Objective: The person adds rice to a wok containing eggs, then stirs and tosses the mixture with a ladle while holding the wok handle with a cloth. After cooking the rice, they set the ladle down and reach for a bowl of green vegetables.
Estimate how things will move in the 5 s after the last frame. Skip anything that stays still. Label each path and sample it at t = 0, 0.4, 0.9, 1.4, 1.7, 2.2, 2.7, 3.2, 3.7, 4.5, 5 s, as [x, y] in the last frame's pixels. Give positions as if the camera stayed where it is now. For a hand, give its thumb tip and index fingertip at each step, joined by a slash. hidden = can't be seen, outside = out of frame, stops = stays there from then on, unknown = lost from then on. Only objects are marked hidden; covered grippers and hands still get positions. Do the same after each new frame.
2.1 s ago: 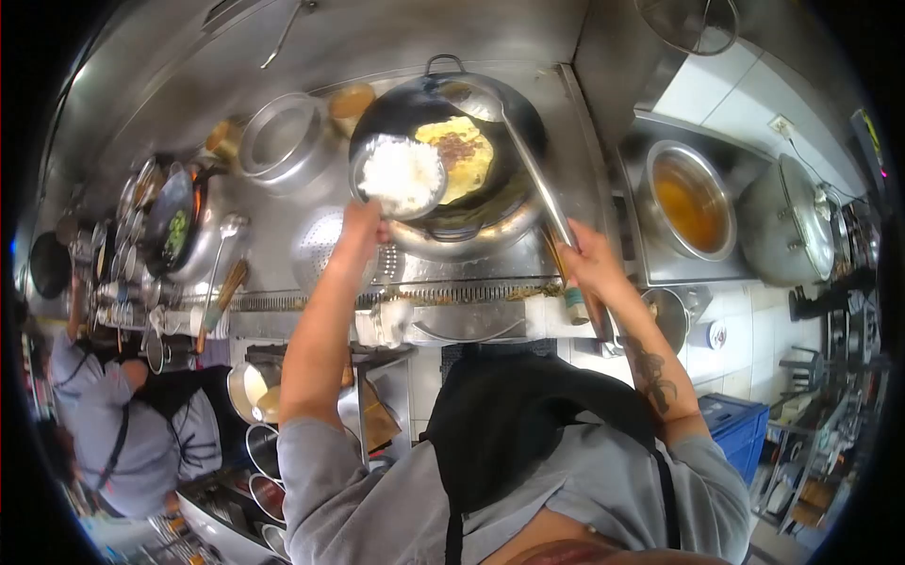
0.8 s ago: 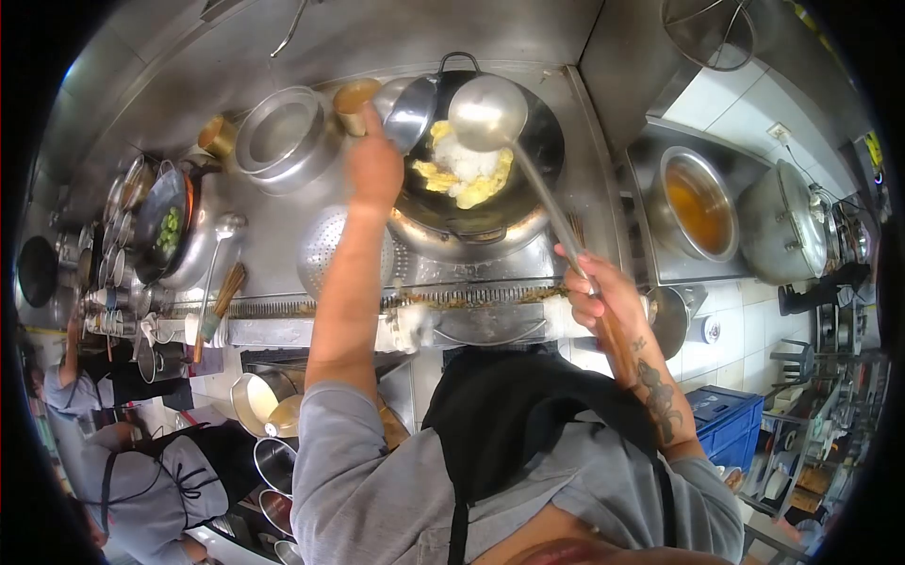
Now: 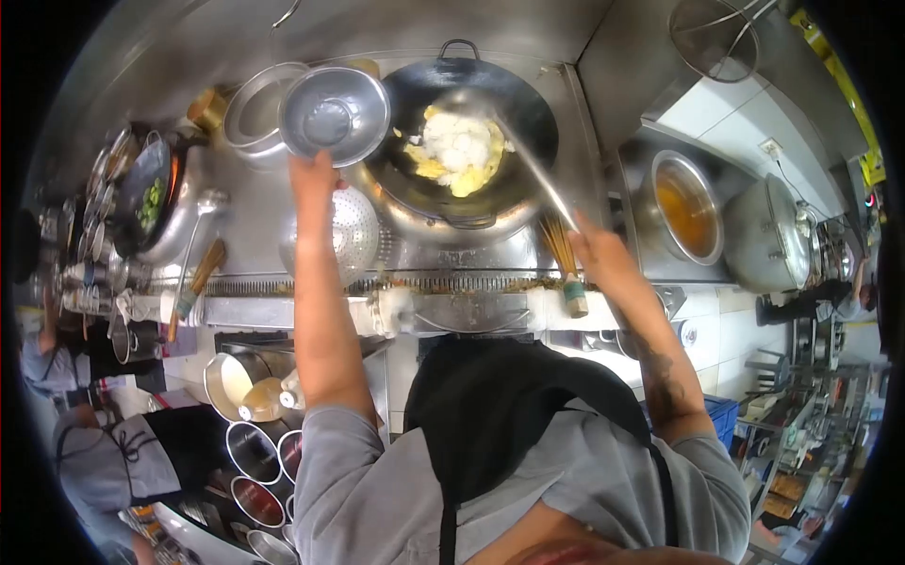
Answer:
steel bowl: [334, 116] [283, 219] [307, 546] outside outside hidden hidden hidden hidden hidden hidden
long metal ladle with wooden handle: [537, 172] [545, 164] [557, 186] [559, 168] [546, 154] [568, 171] [574, 184] [532, 201] [542, 189] [556, 190] [548, 187]
small white cloth: [387, 311] [387, 311] [387, 311] [387, 311] [387, 311] [387, 311] [390, 307] [389, 299] [380, 309] [443, 219] [442, 217]
left hand: [329, 153]/[321, 141] [296, 269]/[292, 266] [345, 552]/[347, 547] outside outside [419, 530]/[415, 522] [411, 329]/[379, 306] [399, 311]/[378, 296] [387, 302]/[390, 295] [452, 207]/[456, 208] [457, 207]/[458, 206]
right hand: [570, 238]/[572, 220] [596, 230]/[590, 206] [600, 222]/[592, 204] [591, 199]/[585, 182] [572, 181]/[567, 169] [606, 209]/[597, 193] [612, 239]/[606, 213] [567, 240]/[566, 220] [578, 233]/[574, 211] [587, 248]/[585, 228] [584, 239]/[582, 219]

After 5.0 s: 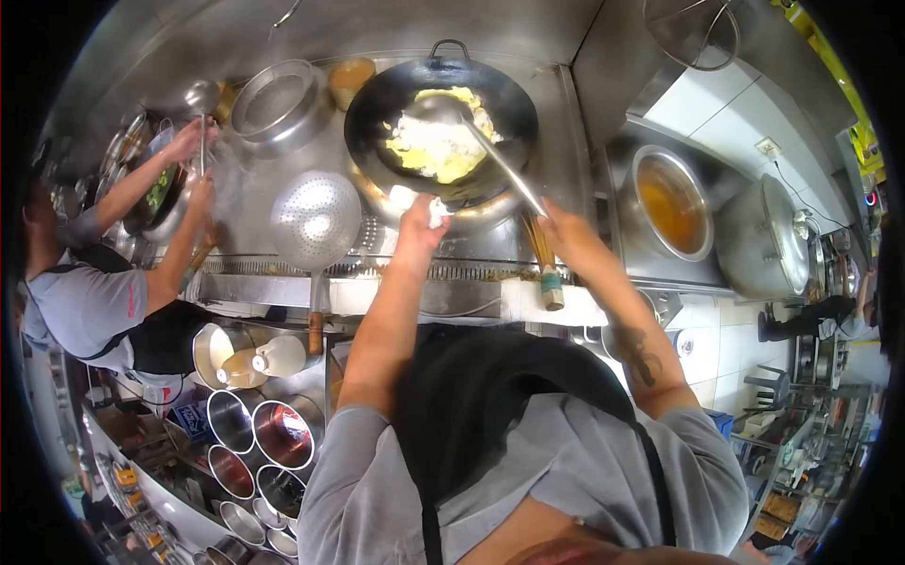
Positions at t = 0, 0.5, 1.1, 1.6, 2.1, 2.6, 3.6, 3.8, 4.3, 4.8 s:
long metal ladle with wooden handle: [509, 169] [498, 169] [505, 190] [501, 191] [514, 152] [508, 143] [505, 138] [493, 161] [514, 191] [524, 183]
black wok: [441, 133] [440, 132] [441, 133] [440, 133] [442, 132] [442, 132] [441, 131] [441, 131] [443, 141] [449, 156]
small white cloth: [420, 205] [420, 204] [420, 204] [421, 204] [420, 205] [420, 205] [421, 205] [421, 205] [424, 212] [433, 264]
left hand: [430, 193]/[432, 193] [431, 194]/[431, 195] [429, 194]/[431, 195] [430, 194]/[432, 195] [431, 194]/[430, 194] [432, 194]/[432, 195] [432, 194]/[433, 195] [431, 194]/[433, 195] [444, 208]/[448, 206] [442, 249]/[448, 251]
right hand: [543, 221]/[546, 202] [536, 232]/[537, 210] [538, 236]/[538, 220] [534, 239]/[533, 218] [539, 186]/[541, 174] [536, 195]/[540, 183] [528, 185]/[527, 178] [527, 196]/[526, 177] [569, 243]/[560, 218] [565, 219]/[563, 205]

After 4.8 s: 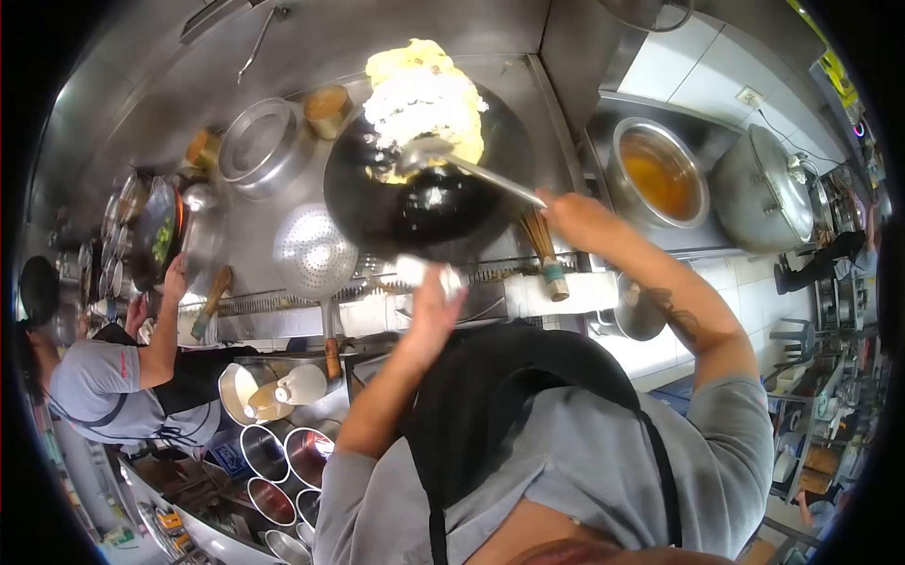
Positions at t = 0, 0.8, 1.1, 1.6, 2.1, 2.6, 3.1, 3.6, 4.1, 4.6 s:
long metal ladle with wooden handle: [502, 182] [468, 168] [467, 173] [494, 202] [495, 194] [499, 170] [492, 117] [429, 77] [391, 84] [388, 91]
black wok: [427, 169] [421, 145] [420, 146] [426, 180] [426, 156] [426, 167] [420, 142] stops
small white cloth: [431, 275] [412, 220] [414, 219] [426, 257] [416, 236] [425, 265] [415, 221] [410, 429] [443, 471] [423, 454]
left hand: [436, 260]/[442, 261] [423, 211]/[423, 210] [424, 209]/[425, 209] [435, 235]/[443, 234] [426, 224]/[431, 223] [432, 253]/[436, 255] [417, 207]/[423, 208] [423, 425]/[407, 425] [455, 463]/[445, 465] [437, 453]/[424, 449]
right hand: [548, 211]/[545, 197] [502, 197]/[496, 203] [506, 203]/[501, 205] [557, 224]/[546, 204] [558, 221]/[547, 198] [557, 219]/[553, 190] [612, 92]/[589, 87] outside/[414, 4] [354, 32]/[364, 38] [357, 35]/[369, 43]

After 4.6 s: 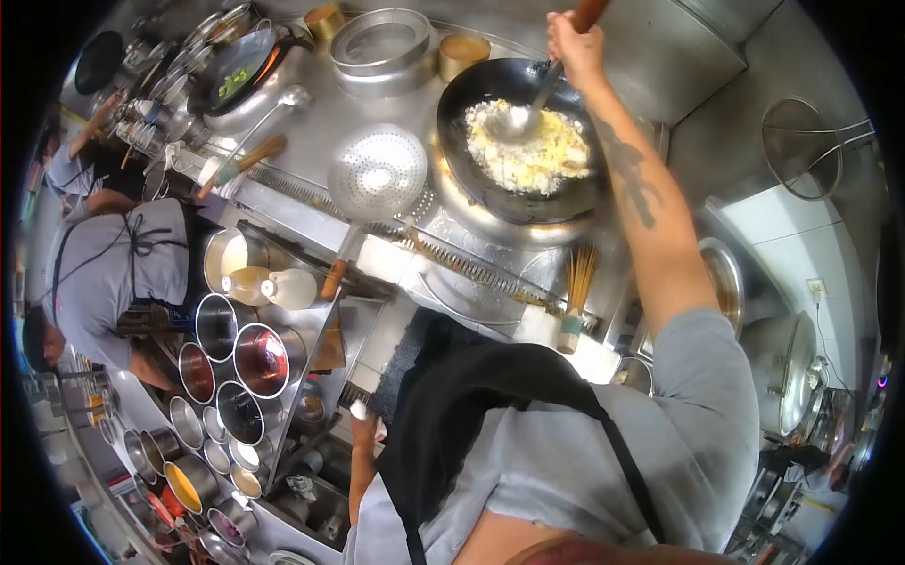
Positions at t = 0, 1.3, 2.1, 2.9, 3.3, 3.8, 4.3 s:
long metal ladle with wooden handle: [549, 81] [556, 101] [605, 156] [584, 119] [579, 100] [588, 97] [649, 124]
small white cloth: [359, 410] [459, 350] hidden hidden [526, 368] [407, 320] [499, 215]
left hand: [372, 416]/[363, 406] [460, 361]/[453, 340] [549, 348]/[553, 332] [553, 343]/[557, 331] [533, 354]/[538, 342] [411, 313]/[417, 311] [486, 186]/[505, 200]
right hand: [555, 12]/[561, 27] [561, 36]/[570, 51] [655, 80]/[658, 102] [624, 45]/[619, 56] [625, 18]/[621, 32] [608, 27]/[613, 38] [708, 76]/[706, 86]

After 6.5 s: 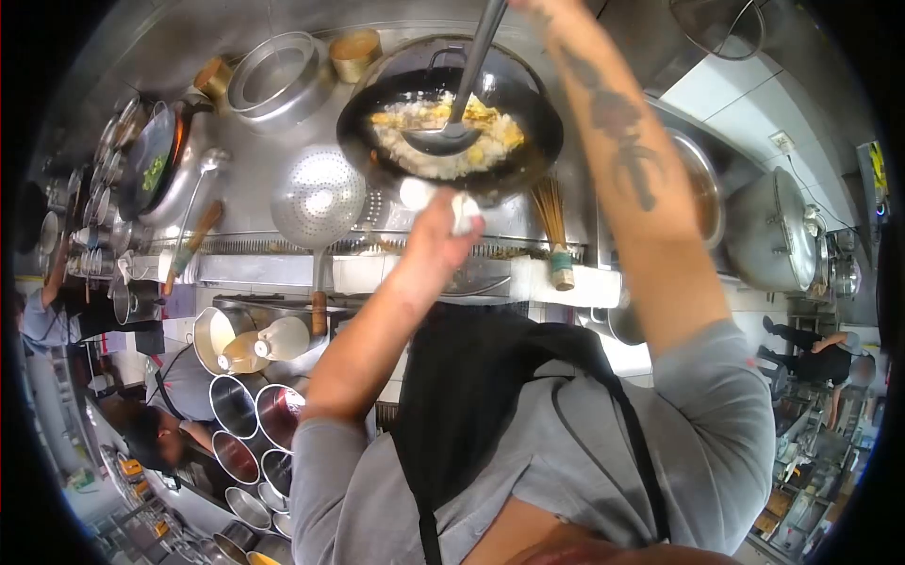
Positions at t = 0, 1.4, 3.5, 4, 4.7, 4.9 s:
long metal ladle with wooden handle: hidden [447, 22] [515, 33] outside [458, 16] [453, 35]
black wok: hidden [443, 104] [454, 141] [452, 103] stops
small white cloth: hidden [434, 180] [448, 217] [432, 184] stops

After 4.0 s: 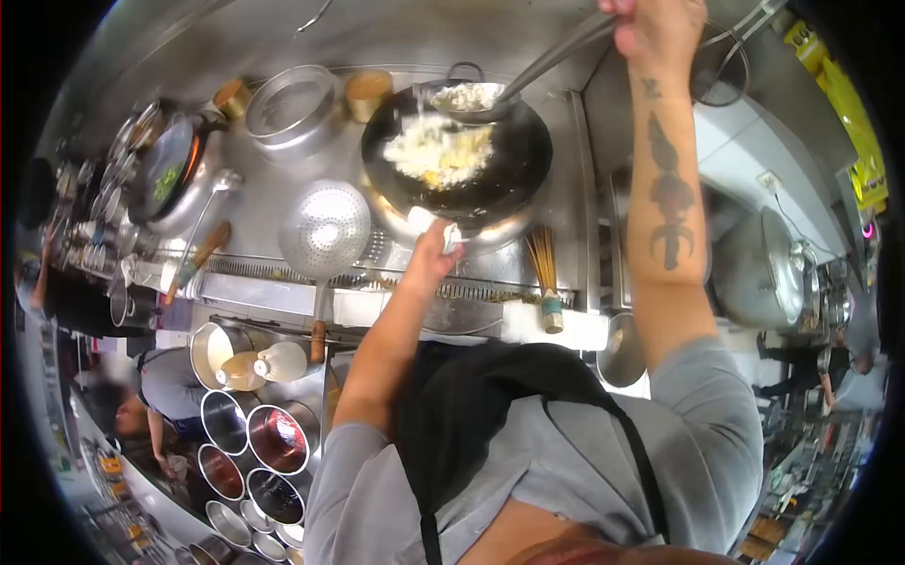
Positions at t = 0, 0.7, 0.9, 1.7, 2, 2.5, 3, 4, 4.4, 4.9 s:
long metal ladle with wooden handle: [552, 56] [468, 72] [463, 90] [465, 109] [449, 101] [503, 116] [489, 97] [500, 94] [528, 56] [468, 70]
black wok: [457, 151] [448, 151] [447, 152] [450, 155] [448, 154] [455, 153] [457, 172] [459, 178] [457, 166] [448, 148]
small white cloth: [434, 227] [435, 223] [436, 223] [434, 223] [435, 224] [436, 223] [439, 281] [440, 247] [433, 239] [435, 222]
left hand: [447, 219]/[451, 220] [448, 214]/[450, 216] [448, 218]/[452, 220] [448, 216]/[451, 218] [448, 215]/[450, 217] [446, 216]/[449, 217] [456, 274]/[460, 274] [453, 230]/[461, 229] [444, 232]/[450, 233] [447, 214]/[451, 216]
right hand: outside [446, 14]/[458, 26] [434, 27]/[446, 36] [447, 47]/[464, 64] [430, 41]/[448, 54] [503, 50]/[510, 63] [502, 17]/[504, 31] outside outside [475, 18]/[482, 33]

